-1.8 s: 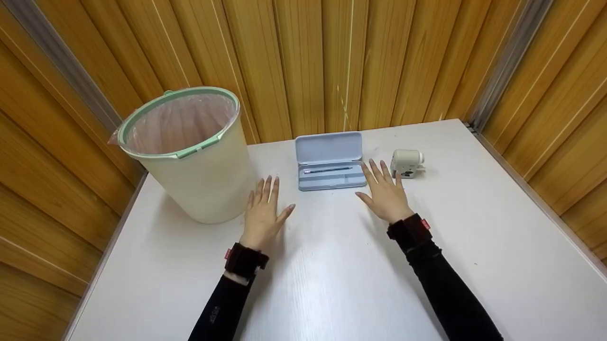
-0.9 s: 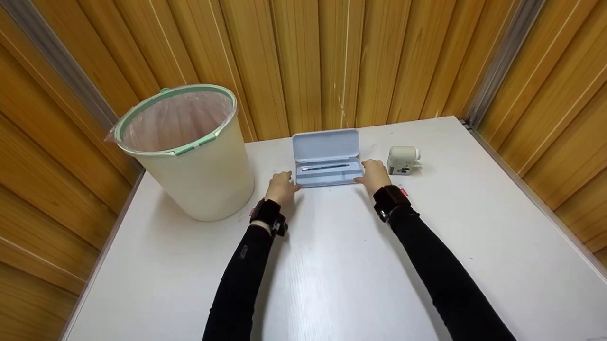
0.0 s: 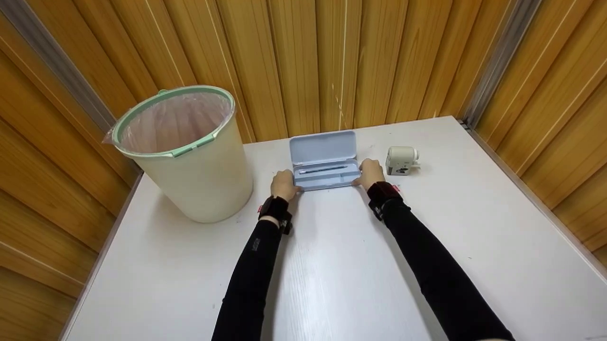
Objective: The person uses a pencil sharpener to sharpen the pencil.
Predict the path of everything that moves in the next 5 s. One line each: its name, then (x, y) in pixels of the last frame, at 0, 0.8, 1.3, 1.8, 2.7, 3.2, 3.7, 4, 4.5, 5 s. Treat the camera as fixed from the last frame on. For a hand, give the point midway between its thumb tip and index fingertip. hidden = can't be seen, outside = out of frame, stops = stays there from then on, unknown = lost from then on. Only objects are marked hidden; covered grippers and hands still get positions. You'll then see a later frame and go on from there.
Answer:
light blue pencil case: (325, 162) (319, 176) (313, 191) (310, 204) stops
teal pencil: (322, 170) (317, 184) (311, 196) (309, 209) (309, 213) (309, 213) (309, 213) (308, 213) (310, 216) (305, 203)
left hand: (301, 188) (296, 204) (289, 219) (286, 234) (285, 237) (284, 237) (297, 216) (301, 218) (302, 220) (297, 210)
right hand: (362, 180) (357, 198) (353, 212) (352, 225) stops

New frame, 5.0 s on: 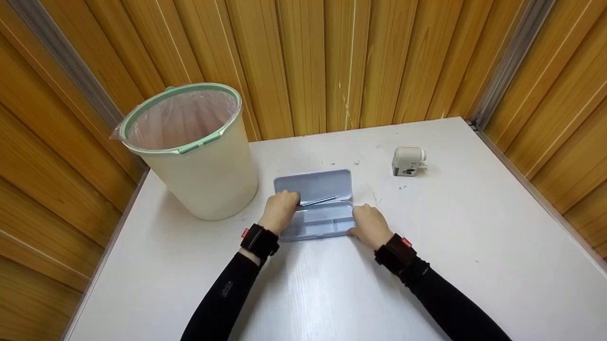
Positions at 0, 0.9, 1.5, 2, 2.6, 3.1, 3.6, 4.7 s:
white hand-crank pencil sharpener: (408, 161) (408, 161) (408, 161) (406, 162) (406, 167) (402, 178) (394, 191) (386, 202)
right hand: (358, 230) (381, 183) (406, 156) (408, 157) (407, 163) (403, 175) (395, 189) (389, 202)

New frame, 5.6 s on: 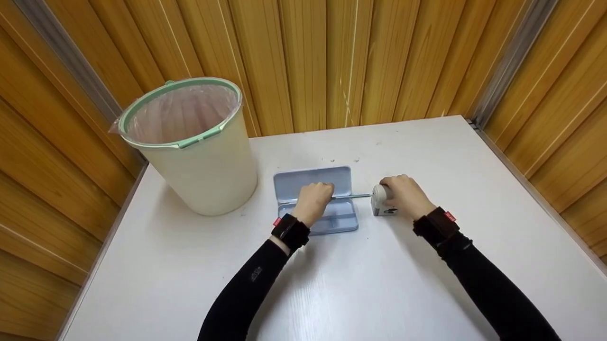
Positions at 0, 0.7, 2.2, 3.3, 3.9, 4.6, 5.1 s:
teal pencil: (344, 197) (351, 194) (359, 195) (353, 196) stops
left hand: (331, 199) (339, 197) (352, 198) (399, 198) stops
right hand: (388, 199) (387, 199) (387, 198) (412, 199) (411, 211) (419, 213) (418, 191)

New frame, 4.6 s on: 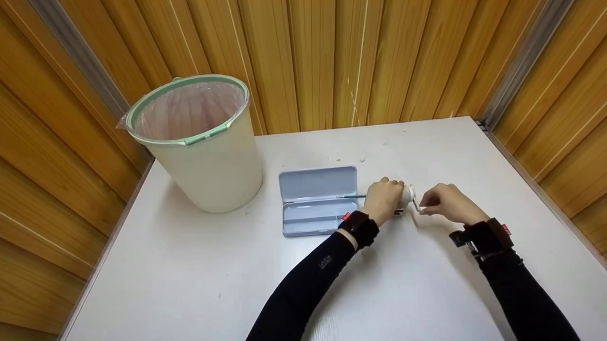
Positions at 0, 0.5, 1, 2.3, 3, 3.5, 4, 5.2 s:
right hand: (426, 215) (426, 193) (420, 180) (414, 204) (418, 216) (420, 220) (422, 220) (427, 196)

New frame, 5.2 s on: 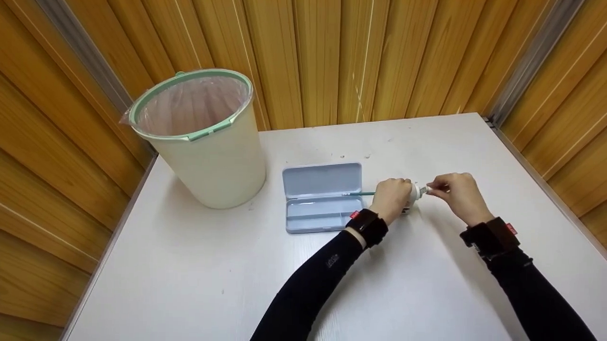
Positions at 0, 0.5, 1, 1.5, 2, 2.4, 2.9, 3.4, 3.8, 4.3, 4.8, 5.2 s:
right hand: (433, 193) (432, 186) (429, 180) (419, 186) (422, 194) (421, 203) (419, 210) (422, 213) (424, 215) (427, 217) (429, 217) (432, 213)

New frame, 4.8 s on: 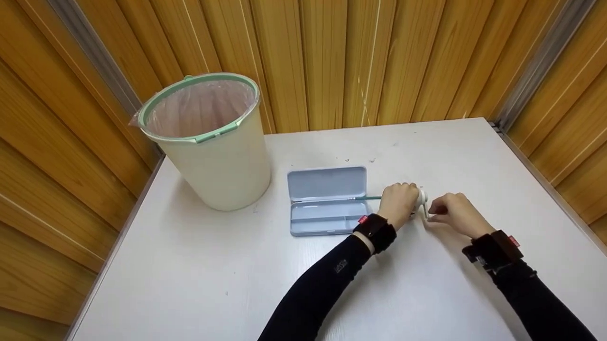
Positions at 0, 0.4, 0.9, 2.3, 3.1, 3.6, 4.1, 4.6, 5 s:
right hand: (434, 221) (437, 218) (439, 209) (438, 190) (432, 182) (428, 182) (428, 195) (427, 198) (427, 202)

